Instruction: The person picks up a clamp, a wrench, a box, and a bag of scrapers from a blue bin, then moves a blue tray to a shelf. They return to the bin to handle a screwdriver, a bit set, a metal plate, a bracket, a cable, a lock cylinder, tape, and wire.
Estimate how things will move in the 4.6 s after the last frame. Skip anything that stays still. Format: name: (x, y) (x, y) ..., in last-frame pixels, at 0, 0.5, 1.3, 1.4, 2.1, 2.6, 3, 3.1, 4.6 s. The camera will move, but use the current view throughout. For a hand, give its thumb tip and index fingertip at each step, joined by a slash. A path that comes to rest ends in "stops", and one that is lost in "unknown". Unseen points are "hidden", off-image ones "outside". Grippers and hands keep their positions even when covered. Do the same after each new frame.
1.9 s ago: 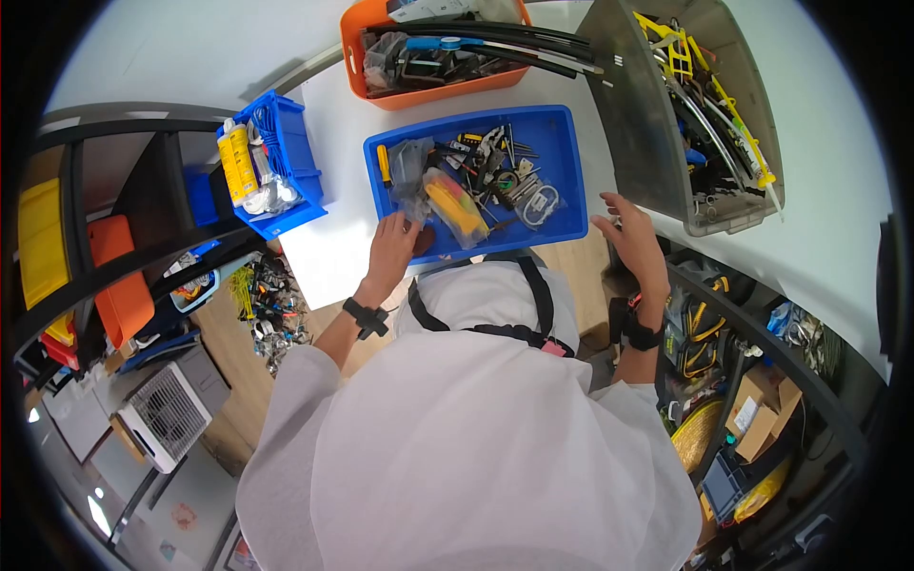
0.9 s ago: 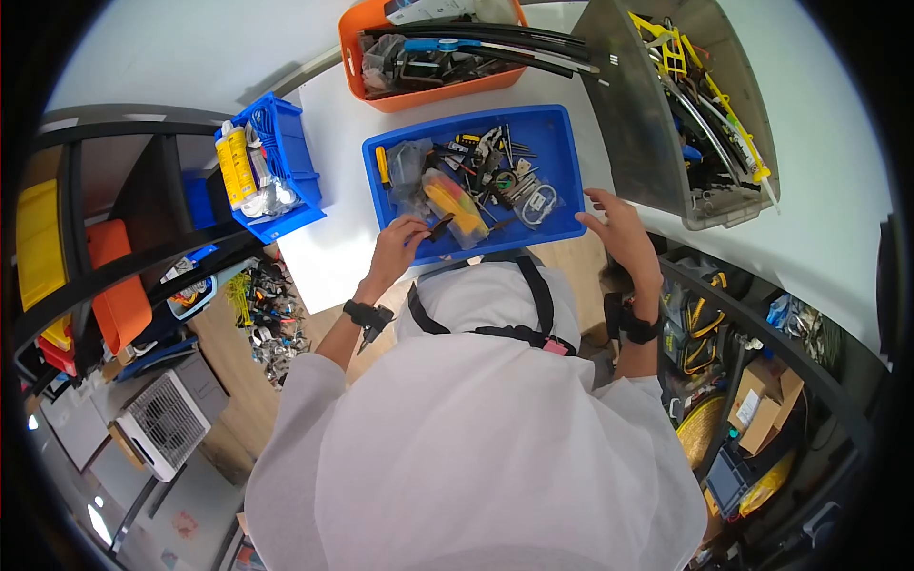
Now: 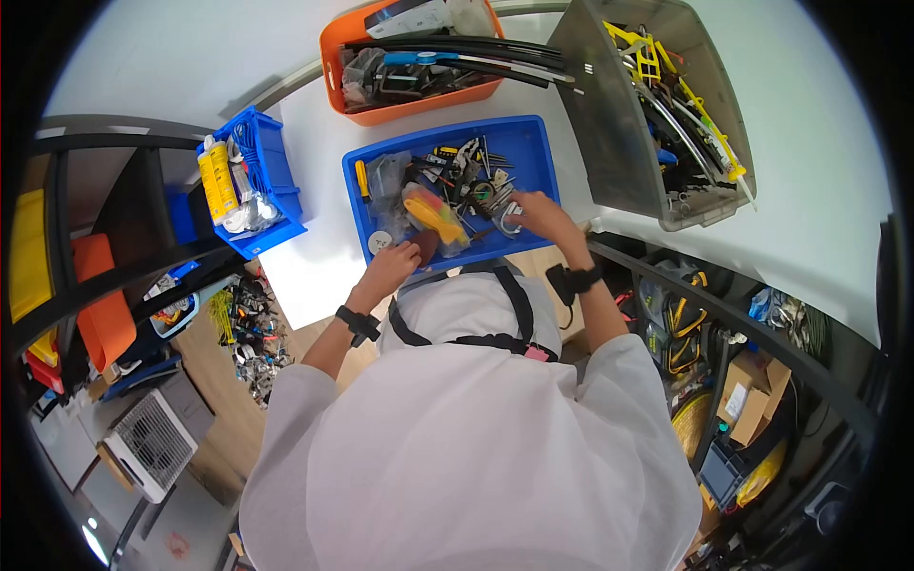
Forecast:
clear bag of yellow and orange scrapers: (434, 217) (432, 217) (440, 198) (439, 195) (385, 181) (396, 201) (422, 181) (417, 187) (360, 178)
left hand: (408, 266)/(414, 262) (420, 255)/(420, 251) (422, 200)/(393, 167) (423, 195)/(406, 169) (368, 201)/(338, 182) (366, 250)/(349, 253) (371, 260)/(339, 209) (339, 269)/(316, 170) (386, 263)/(393, 218)
right hand: (510, 219)/(514, 200) (445, 229)/(463, 214) (461, 188)/(462, 188) (462, 183)/(466, 184) (496, 151)/(436, 139) (489, 147)/(453, 111) (510, 135)/(486, 94) (502, 146)/(478, 104) (443, 233)/(440, 204)

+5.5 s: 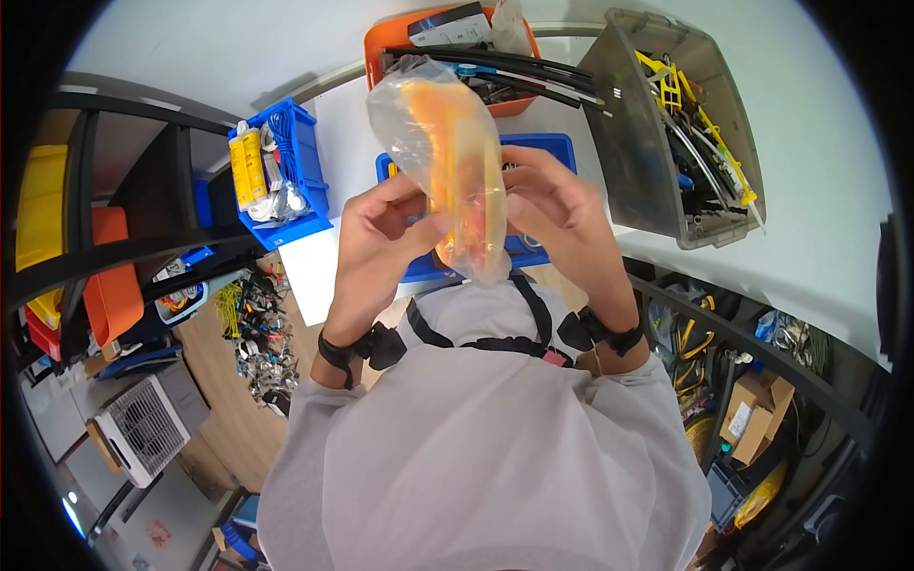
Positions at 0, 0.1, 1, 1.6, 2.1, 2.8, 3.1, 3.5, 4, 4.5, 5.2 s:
clear bag of yellow and orange scrapers: (450, 168) (448, 168) (471, 167) (484, 154) (476, 153) (382, 243) (398, 238) (410, 235) (413, 189) (369, 196) (243, 151)
left hand: (449, 219)/(447, 170) (458, 223)/(454, 172) (484, 230)/(465, 162) (453, 202)/(448, 157) (456, 217)/(443, 175) (412, 256)/(428, 178) (392, 183)/(422, 124) (396, 157)/(481, 136) (439, 215)/(444, 179) (384, 212)/(375, 190) (257, 159)/(247, 167)
right hand: (496, 211)/(494, 147) (486, 234)/(486, 159) (533, 256)/(498, 200) (537, 230)/(503, 174) (512, 233)/(494, 172) (496, 228)/(488, 184) (505, 242)/(507, 233) (502, 264)/(502, 257) (458, 269)/(468, 208) (387, 228)/(408, 171) (380, 254)/(387, 206)

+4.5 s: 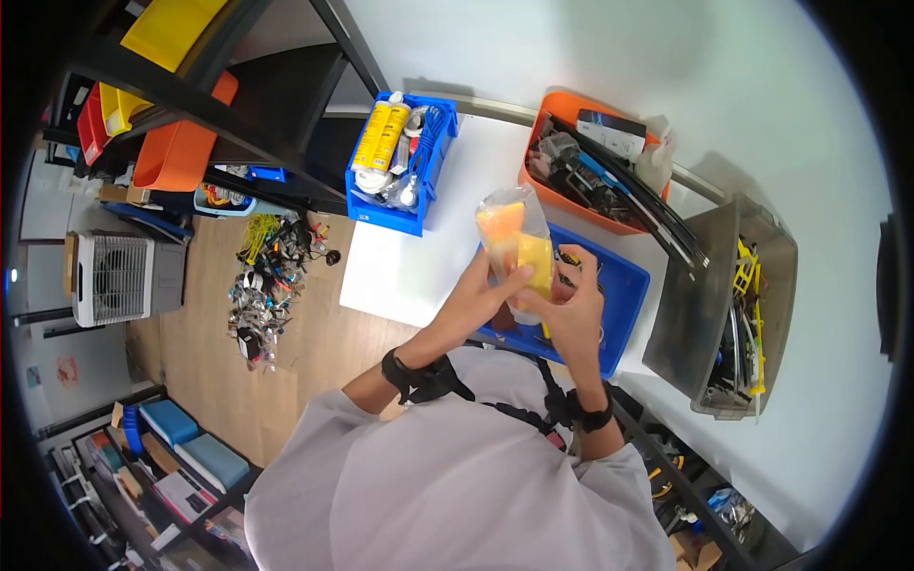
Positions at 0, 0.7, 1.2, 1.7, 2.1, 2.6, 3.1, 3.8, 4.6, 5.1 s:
clear bag of yellow and orange scrapers: (517, 250) (394, 121) (416, 122) (410, 134) (410, 134) (410, 134) (410, 134) (413, 136) (410, 151) (375, 219)
blue stacking bin with yellow adhesive tubes: (401, 161) (401, 161) (401, 161) (401, 161) (401, 161) (401, 161) (401, 161) (400, 160) (397, 175) (369, 242)
left hand: (528, 273)/(519, 246) (404, 137)/(388, 136) (418, 137)/(409, 130) (394, 143)/(387, 132) (322, 253)/(326, 258) (320, 296)/(322, 291) (345, 208)/(344, 198) (363, 178)/(356, 165) (353, 205)/(361, 191) (329, 274)/(336, 255)
right hand: (523, 287)/(559, 251) (491, 299)/(514, 262) (508, 302)/(525, 275) (525, 312)/(541, 287) (522, 316)/(532, 293) (465, 281)/(477, 260) (433, 190)/(444, 188) (423, 182)/(441, 168) (416, 203)/(426, 172) (391, 281)/(402, 246)

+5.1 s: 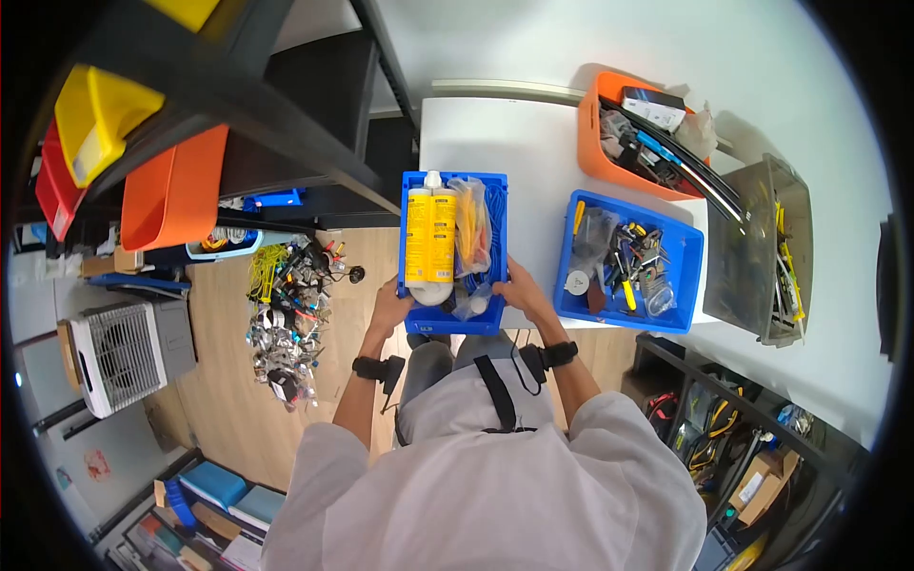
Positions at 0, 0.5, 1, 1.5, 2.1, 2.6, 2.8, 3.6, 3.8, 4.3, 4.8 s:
clear bag of yellow and orange scrapers: (473, 227) (370, 299) (310, 252) (340, 189) hidden hidden hidden hidden hidden hidden hidden
blue stacking bin with yellow adhesive tubes: (453, 253) (371, 311) (314, 268) (337, 211) (345, 188) (346, 169) stops
empty blue stacking bin: (274, 200) (274, 200) (274, 200) (274, 200) (274, 200) (278, 192) (285, 189) (272, 222) (271, 247) (314, 337) (441, 331)
left hand: (415, 299)/(416, 276) (339, 354)/(337, 328) (286, 303)/(288, 282) (312, 226)/(314, 210) (319, 179)/(323, 168) (264, 187)/(253, 186) (262, 182)/(244, 177) (255, 245)/(247, 231) (256, 292)/(247, 274) (286, 375)/(280, 346) (397, 365)/(395, 337)
right hand: (496, 291)/(493, 251) (405, 350)/(400, 320) (338, 297)/(336, 274) (353, 220)/(354, 201) (363, 166)/(368, 158) (385, 167)/(392, 156) (329, 173)/(336, 165) (294, 224)/(297, 212) (297, 264)/(301, 248) (350, 377)/(360, 361) (473, 380)/(486, 369)

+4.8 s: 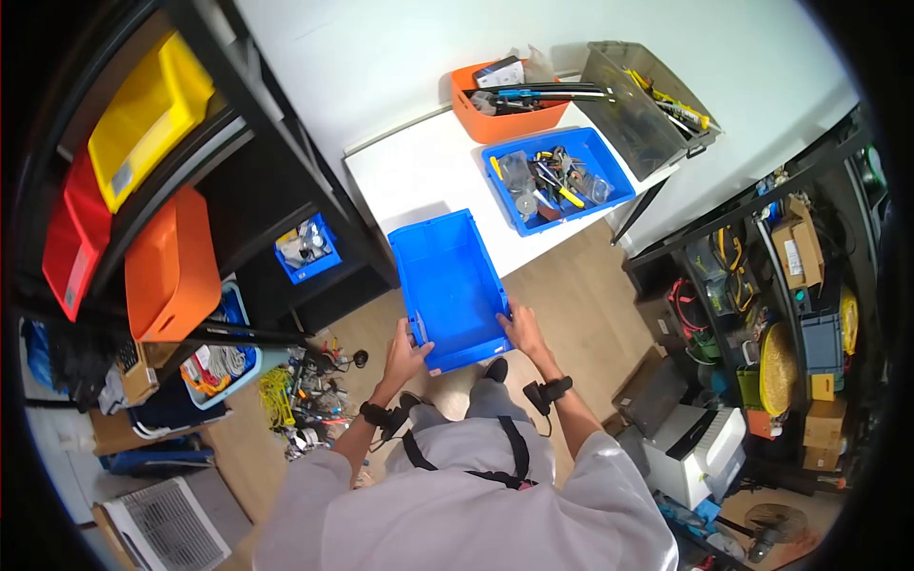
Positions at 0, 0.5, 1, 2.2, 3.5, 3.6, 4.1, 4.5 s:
empty blue stacking bin: (450, 290) (444, 219) (424, 181) (418, 175) stops
long screwdriver with dark handle: hidden (548, 177) (548, 177) (548, 177) (568, 161) (575, 147) (594, 94) (603, 107)
left hand: (431, 343)/(416, 320) (427, 271)/(409, 253) (410, 233)/(390, 216) (543, 188)/(536, 186) (561, 163)/(564, 153) (565, 154)/(565, 142) (621, 89)/(623, 100) (628, 111)/(625, 122)
right hand: (501, 315)/(504, 299) (521, 265)/(521, 253) (593, 230)/(590, 226) (575, 193)/(578, 191) (592, 157)/(589, 150) (598, 137)/(593, 123) (624, 93)/(608, 93) (626, 101)/(611, 102)

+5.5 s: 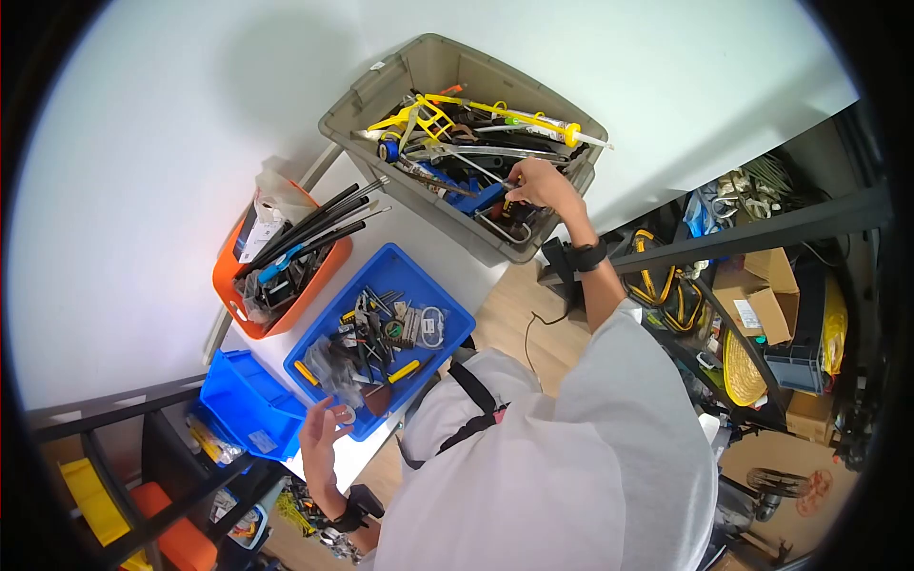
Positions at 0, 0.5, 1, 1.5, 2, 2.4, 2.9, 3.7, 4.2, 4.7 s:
black screwdriver bit set strip: hidden hidden hidden hidden (421, 342) (409, 344) (378, 358) (305, 432) (295, 416) (307, 266)
left hand: (330, 409)/(332, 398) (337, 411)/(339, 401) (325, 427)/(330, 418) (304, 460)/(308, 451) (296, 471)/(298, 461) (299, 470)/(302, 461) (319, 437)/(316, 427) (300, 443)/(287, 436) (298, 436)/(283, 422) (329, 448)/(316, 439)
right hand: (510, 196)/(513, 178) (493, 199)/(487, 165) (493, 217)/(487, 185) (408, 318)/(403, 304) (408, 349)/(412, 333) (401, 349)/(401, 337) (382, 363)/(380, 353) (326, 420)/(303, 411) (309, 417)/(300, 401) (317, 270)/(320, 256)

